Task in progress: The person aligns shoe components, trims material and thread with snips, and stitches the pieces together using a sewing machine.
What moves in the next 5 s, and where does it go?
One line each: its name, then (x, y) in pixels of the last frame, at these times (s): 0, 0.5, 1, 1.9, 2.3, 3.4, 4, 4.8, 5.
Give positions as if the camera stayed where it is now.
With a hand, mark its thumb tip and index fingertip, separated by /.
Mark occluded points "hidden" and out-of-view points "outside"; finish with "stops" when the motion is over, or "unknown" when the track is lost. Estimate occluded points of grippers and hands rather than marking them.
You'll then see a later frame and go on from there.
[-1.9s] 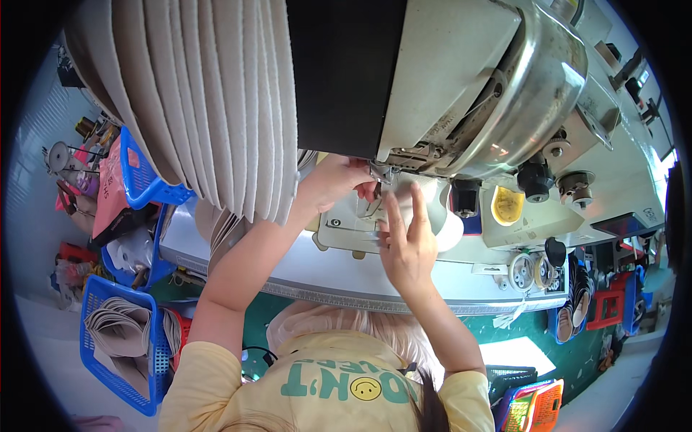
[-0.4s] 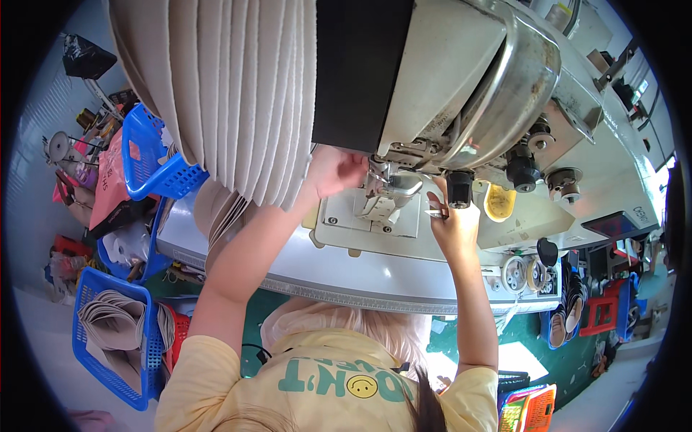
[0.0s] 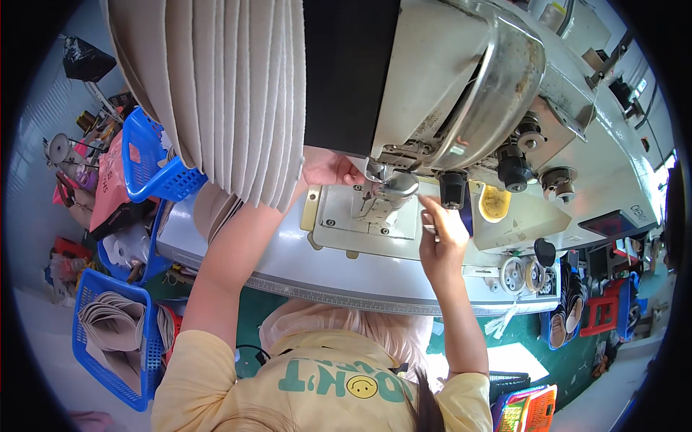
small metal thread snips: (430, 229) (382, 236) (373, 247) (342, 231) (340, 237) (349, 253) (343, 264) (379, 260) (384, 256)
beige shoe upper piece: (314, 162) (307, 243) (313, 248) (291, 257) (292, 258) (307, 239) (76, 40) (108, 123) (108, 123)
left hand: (359, 151)/(369, 158) (338, 228)/(339, 213) (342, 227)/(346, 216) (307, 219)/(301, 194) (307, 224)/(306, 208) (297, 240)/(301, 199) unknown
right hand: (433, 217)/(425, 197) (354, 242)/(357, 249) (367, 256)/(385, 239) (348, 242)/(353, 229) (343, 244)/(348, 233) (344, 243)/(340, 225) (332, 264)/(326, 253) (370, 265)/(364, 253) (373, 262)/(370, 250)

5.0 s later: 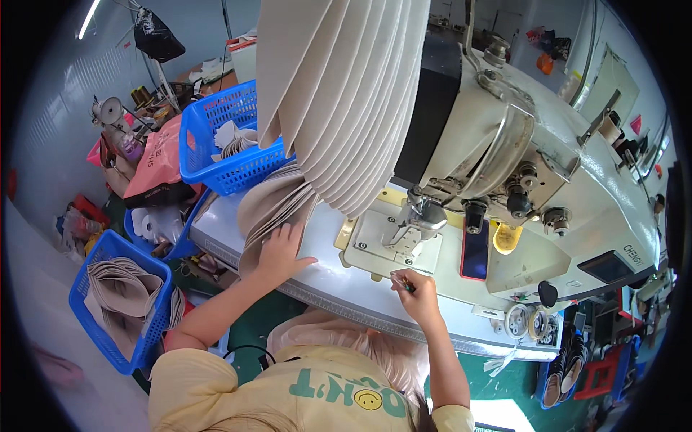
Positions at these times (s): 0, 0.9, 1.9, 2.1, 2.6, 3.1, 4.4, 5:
small metal thread snips: (404, 284) (409, 282) (431, 267) (421, 272) (434, 266) hidden (460, 257) (407, 275)
beige shoe upper piece: (283, 232) (368, 286) (379, 303) (387, 300) (391, 288) (419, 252) (436, 247) (435, 232)
left hand: (309, 247)/(299, 229) (359, 289)/(365, 249) (391, 261)/(393, 260) (392, 262)/(396, 260) (402, 244)/(398, 244) (414, 208)/(414, 207) (414, 220)/(413, 222) (411, 208)/(412, 210)
right hand: (394, 287)/(393, 276) (387, 270)/(389, 270) (403, 267)/(405, 262) (412, 274)/(412, 263) (420, 272)/(426, 262) (468, 240)/(477, 231) (459, 252)/(455, 241) (419, 263)/(423, 239)

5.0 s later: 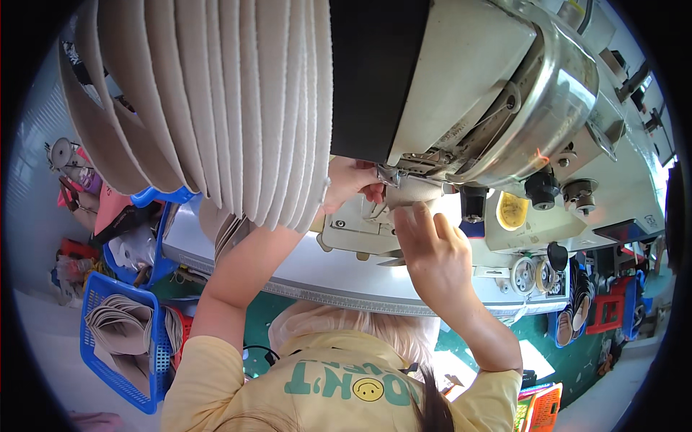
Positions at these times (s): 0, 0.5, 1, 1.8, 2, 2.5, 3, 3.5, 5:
small metal thread snips: (395, 259) (455, 248) hidden hidden hidden hidden hidden (429, 200) (409, 280)
beige shoe upper piece: (419, 201) (426, 195) (413, 192) (411, 189) (412, 188) (412, 186) (286, 105) (136, 42) (110, 118)
left hand: (386, 175)/(388, 176) (385, 178)/(382, 181) (388, 181)/(384, 184) (368, 172)/(374, 164) (369, 168)/(372, 164) (368, 166)/(368, 172) (278, 81)/(285, 89) unknown
right hand: (406, 242)/(407, 215) (462, 233)/(459, 209) (463, 202)/(460, 180) (458, 189)/(457, 178) (458, 189)/(458, 180) (453, 181)/(456, 174) (438, 175)/(440, 169) (427, 202)/(426, 200) (380, 291)/(355, 285)

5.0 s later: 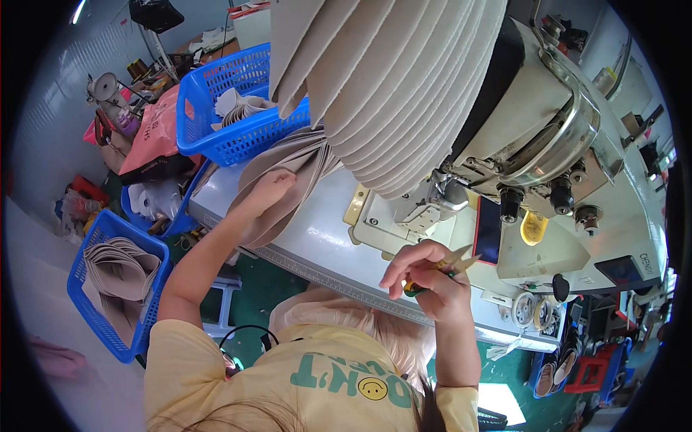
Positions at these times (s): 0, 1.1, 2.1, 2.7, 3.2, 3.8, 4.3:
small metal thread snips: (443, 269) (426, 271) (454, 256) (490, 241) (478, 261) (466, 240) (468, 238)
beige shoe upper piece: (272, 205) (404, 268) (404, 279) (421, 253) (437, 238) (448, 242) (448, 237)
left hand: (300, 180)/(293, 173) (415, 270)/(416, 237) (415, 247)/(414, 245) (423, 203)/(422, 202) (433, 188)/(434, 188) (433, 196)/(431, 201) (432, 197)/(430, 200)
right hand: (414, 277)/(398, 264) (412, 251)/(418, 239) (433, 255)/(437, 246) (466, 240)/(470, 233) (477, 235)/(485, 223) (475, 244)/(457, 213) (479, 238)/(457, 209)

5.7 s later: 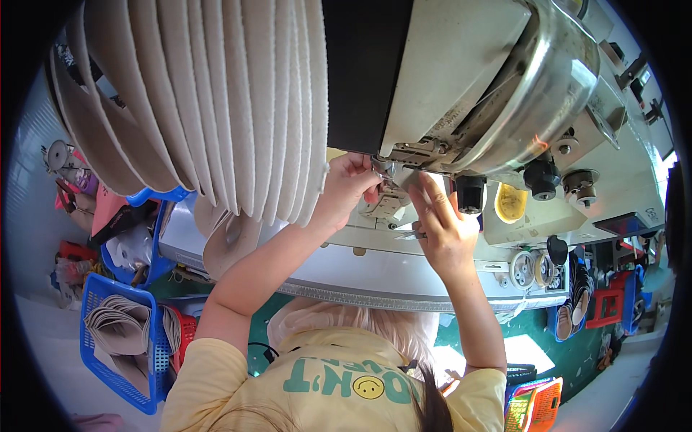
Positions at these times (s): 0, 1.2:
small metal thread snips: (410, 231) (450, 203)
beige shoe upper piece: (424, 189) (405, 182)
left hand: (381, 173)/(377, 176) (354, 164)/(364, 146)
right hand: (428, 220)/(413, 188) (440, 185)/(449, 179)

